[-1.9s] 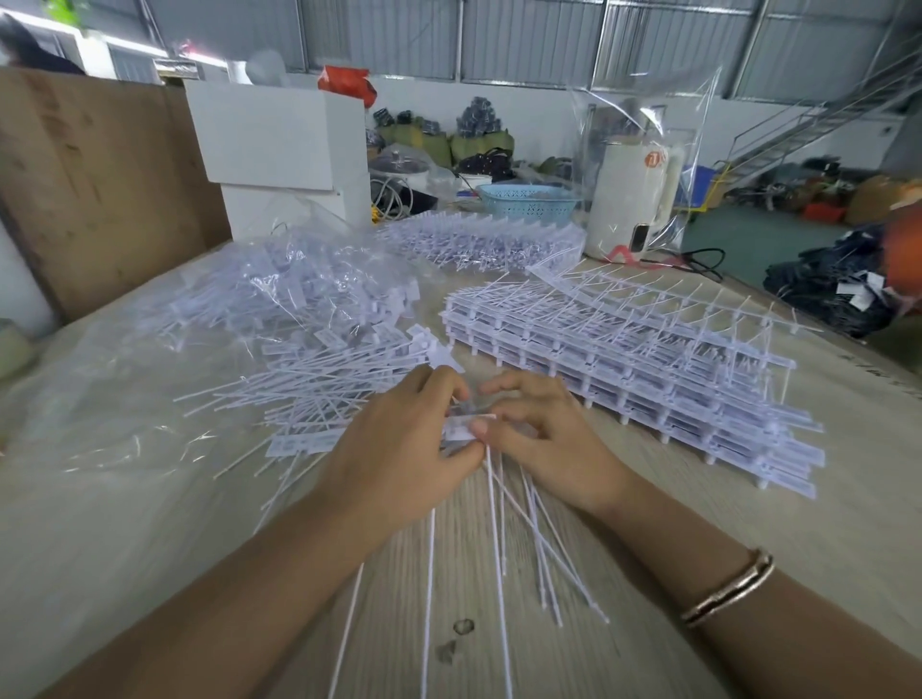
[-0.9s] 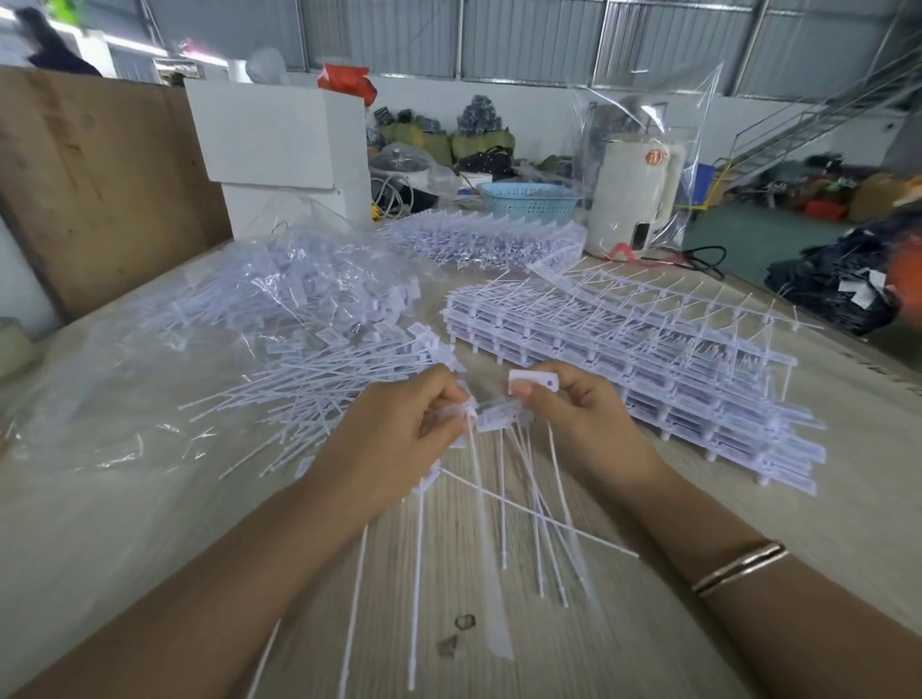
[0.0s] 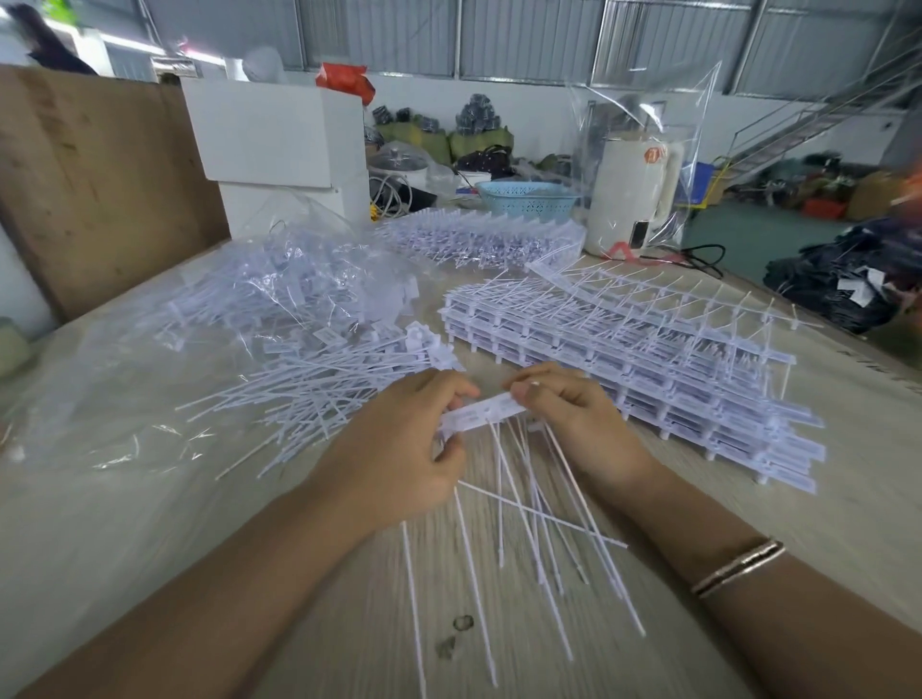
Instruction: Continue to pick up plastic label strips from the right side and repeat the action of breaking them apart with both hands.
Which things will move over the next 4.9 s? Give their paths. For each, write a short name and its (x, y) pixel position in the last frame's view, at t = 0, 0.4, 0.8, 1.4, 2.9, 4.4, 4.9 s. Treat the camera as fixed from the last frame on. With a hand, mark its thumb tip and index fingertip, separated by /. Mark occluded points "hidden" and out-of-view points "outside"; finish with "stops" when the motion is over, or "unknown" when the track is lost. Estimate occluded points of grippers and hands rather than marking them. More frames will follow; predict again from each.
short white plastic label strip: (461, 419) (461, 418) (456, 406) (453, 418) (451, 413) (480, 404) (454, 391)
left hand: (463, 433)/(480, 392) (472, 427)/(475, 413) (471, 407)/(480, 416) (478, 429)/(476, 402) (470, 424)/(474, 396) (486, 417)/(502, 381) (470, 399)/(483, 380)
right hand: (509, 391)/(501, 412) (486, 414)/(477, 408) (493, 399)/(484, 402) (509, 360)/(500, 364) (522, 374)/(510, 392) (486, 398)/(472, 387) (495, 380)/(491, 367)

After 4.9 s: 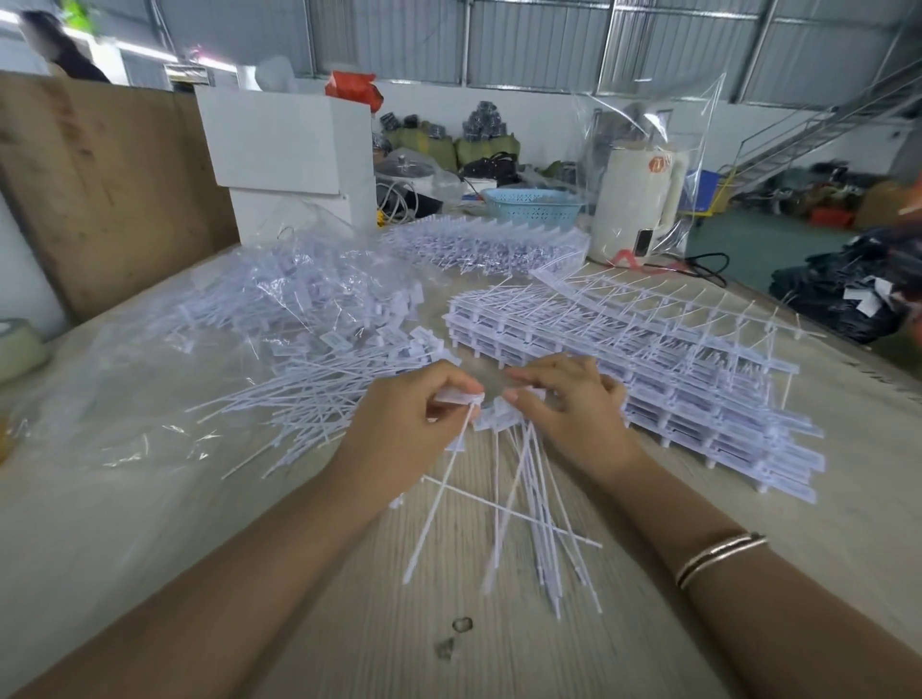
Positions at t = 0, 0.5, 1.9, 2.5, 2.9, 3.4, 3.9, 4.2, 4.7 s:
short white plastic label strip: (458, 398) (488, 407) hidden hidden hidden hidden hidden hidden hidden
bunch of white plastic label ties: (527, 478) (527, 478) (522, 461) (386, 349) hidden hidden hidden hidden hidden
single white plastic label tie: hidden hidden hidden (486, 469) (486, 469) (486, 468) (514, 483) (396, 350) hidden
left hand: (473, 406)/(487, 388) (482, 413)/(513, 394) (459, 494)/(465, 475) (338, 352)/(346, 332) (444, 406)/(428, 405) (442, 465)/(432, 463) (440, 481)/(444, 479) (342, 353)/(354, 357) (458, 428)/(418, 450)
right hand: (499, 388)/(495, 375) (562, 349)/(534, 345) (577, 371)/(559, 402) (592, 350)/(567, 378) (593, 353)/(566, 380) (581, 357)/(565, 401) (575, 364)/(558, 399) (583, 357)/(566, 400) (478, 454)/(466, 465)

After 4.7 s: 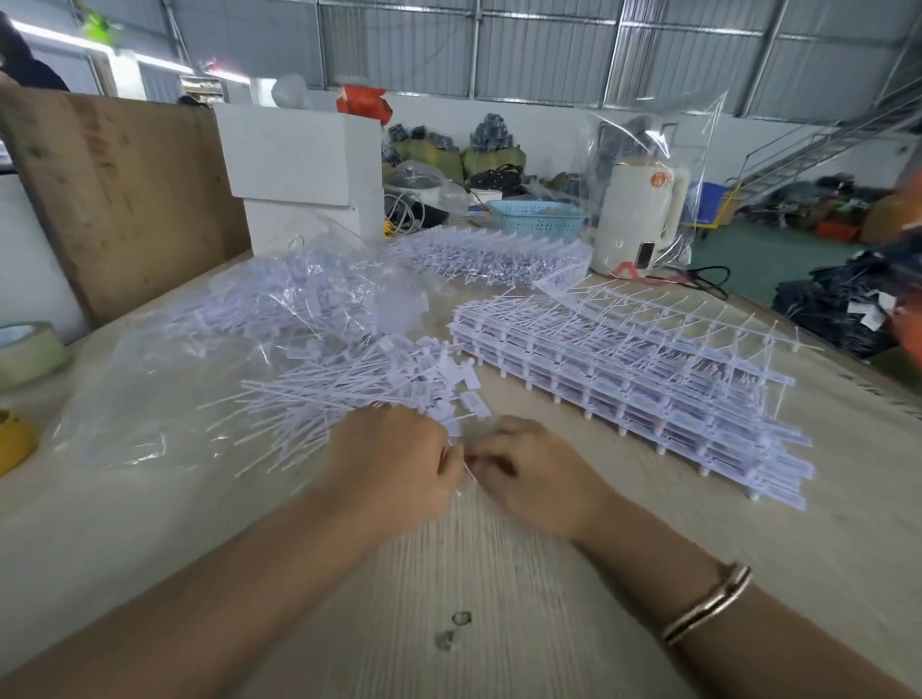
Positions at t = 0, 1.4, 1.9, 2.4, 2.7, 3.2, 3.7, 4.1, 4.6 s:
long white plastic label strip: hidden (550, 272) (401, 412) (302, 464) (296, 471) (282, 468) (297, 465) (299, 468) (303, 473)
left hand: (457, 430)/(419, 450) (513, 267)/(541, 282) (479, 393)/(461, 421) (493, 448)/(492, 413) (491, 437)/(498, 427) (493, 445)/(501, 392) (484, 451)/(500, 411) (478, 439)/(479, 421) (499, 432)/(498, 427)
right hand: (476, 456)/(465, 467) (572, 274)/(578, 279) (572, 308)/(554, 325) (504, 413)/(505, 442) (492, 435)/(488, 442) (504, 426)/(509, 440) (498, 414)/(505, 438) (486, 436)/(482, 431) (509, 407)/(505, 419)

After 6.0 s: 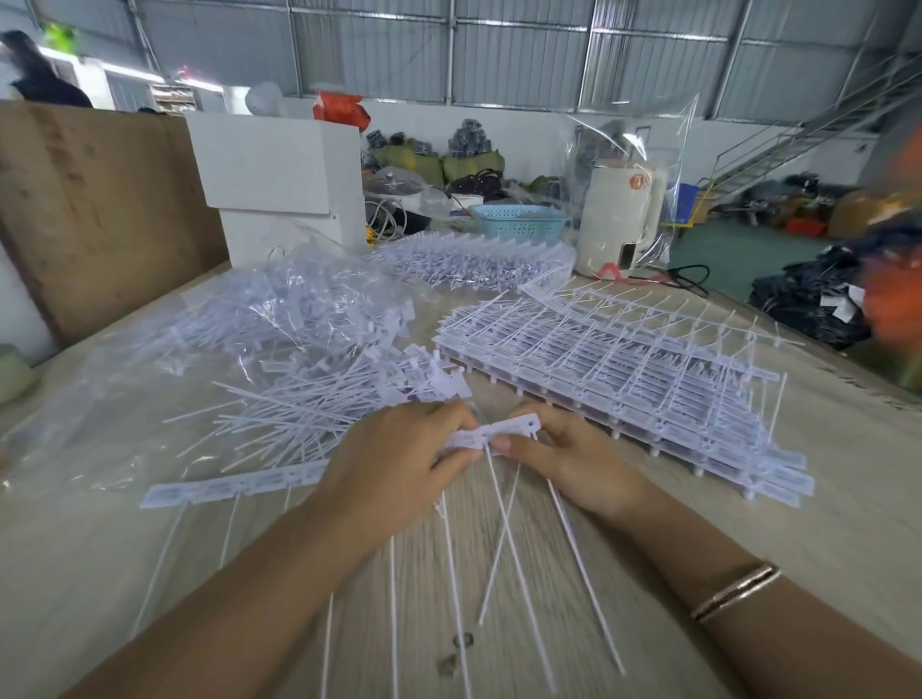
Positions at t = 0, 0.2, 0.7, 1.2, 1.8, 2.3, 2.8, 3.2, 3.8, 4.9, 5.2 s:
long white plastic label strip: (317, 473) (314, 477) (316, 483) (298, 489) (327, 478) (342, 472) (337, 471) (355, 473) (392, 457) (381, 459) (443, 441)
left hand: (484, 445)/(481, 425) (483, 437)/(484, 419) (475, 427)/(485, 419) (468, 423)/(478, 430) (499, 468)/(494, 426) (473, 444)/(476, 431) (479, 453)/(479, 420) (501, 465)/(491, 413) (470, 437)/(470, 439) (490, 451)/(487, 401) (457, 445)/(480, 403)
right hand: (492, 441)/(490, 444) (490, 441)/(486, 433) (497, 429)/(484, 420) (507, 422)/(492, 423) (475, 439)/(476, 461) (487, 433)/(483, 433) (510, 417)/(506, 418) (468, 435)/(466, 443) (481, 425)/(474, 423) (471, 425)/(466, 438) (498, 416)/(500, 436)

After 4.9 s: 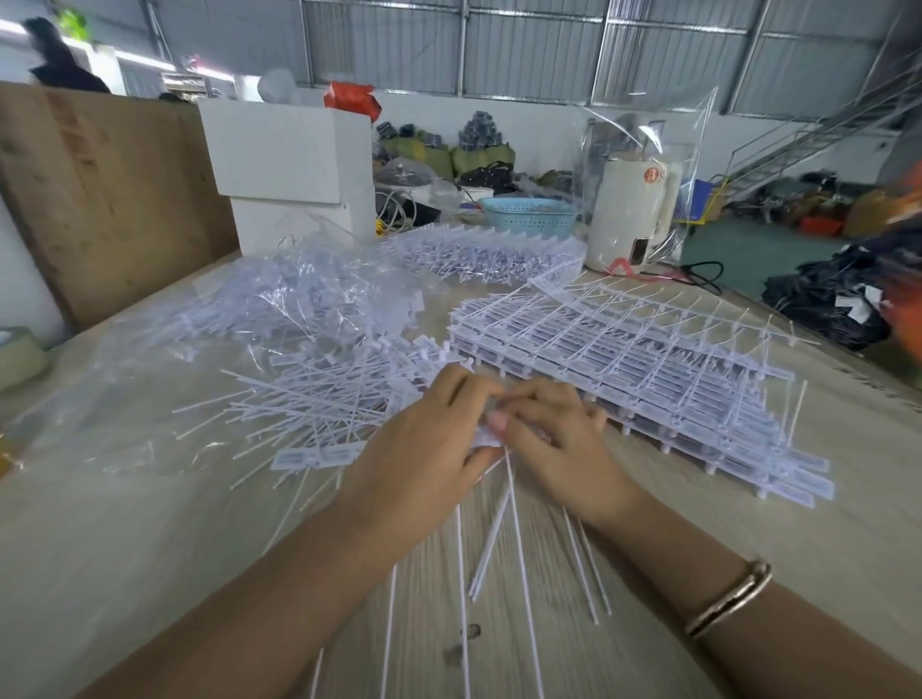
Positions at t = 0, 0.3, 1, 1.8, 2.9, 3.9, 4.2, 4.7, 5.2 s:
long white plastic label strip: (389, 448) (453, 432) (454, 419) (454, 433) (467, 405) (481, 420) (483, 419) (470, 401) (481, 435)
left hand: (500, 443)/(498, 392) (466, 435)/(490, 393) (478, 411)/(503, 404) (506, 437)/(494, 378) (468, 406)/(492, 389) (485, 437)/(494, 408) (486, 434)/(483, 412) (471, 405)/(477, 413) (509, 454)/(493, 403)
right hand: (481, 415)/(475, 429) (509, 407)/(510, 428) (504, 395)/(494, 408) (506, 389)/(492, 388) (503, 395)/(491, 396) (509, 396)/(514, 423) (489, 417)/(490, 425) (524, 384)/(514, 395) (498, 386)/(487, 397)

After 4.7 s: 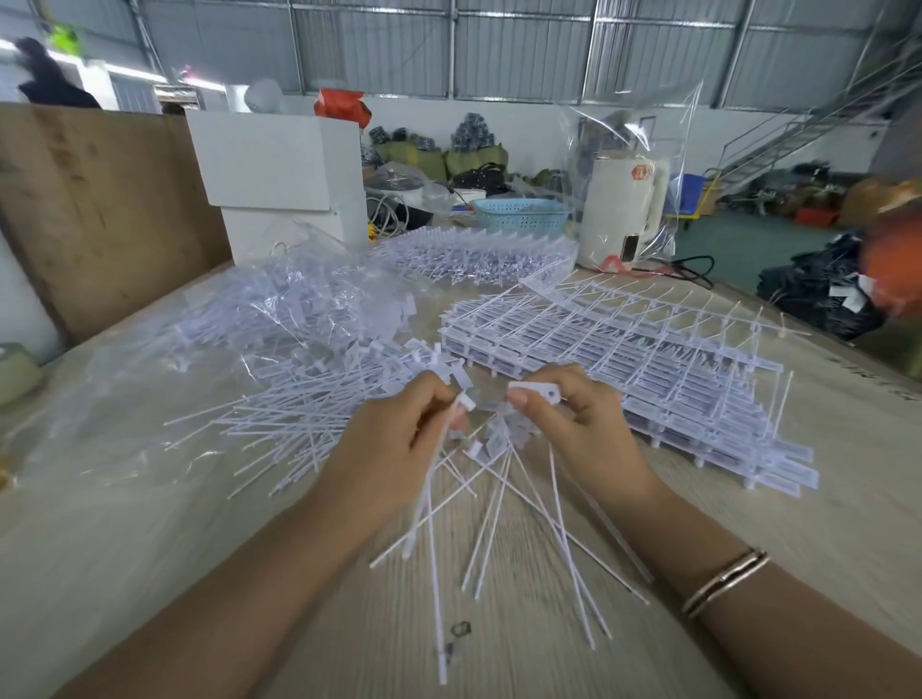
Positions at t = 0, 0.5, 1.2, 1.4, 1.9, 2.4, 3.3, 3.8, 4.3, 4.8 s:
long white plastic label strip: (458, 405) (470, 438) (484, 418) (484, 411) (485, 415) (466, 395) hidden hidden hidden hidden
bunch of white plastic label ties: (514, 476) (514, 476) (514, 476) (514, 476) (514, 476) (514, 476) (463, 459) (497, 442) (378, 399) hidden
left hand: (459, 409)/(466, 417) (497, 456)/(481, 407) (470, 437)/(490, 398) (466, 434)/(488, 391) (487, 420)/(510, 398) (452, 401)/(478, 360) (483, 508)/(419, 492) (460, 460)/(447, 472) (323, 396)/(340, 349) (456, 453)/(504, 428)
right hand: (509, 387)/(500, 398) (485, 390)/(476, 401) (478, 425)/(475, 428) (482, 418)/(477, 410) (493, 408)/(480, 407) (500, 391)/(492, 393) (510, 485)/(467, 504) (596, 380)/(556, 378) stops

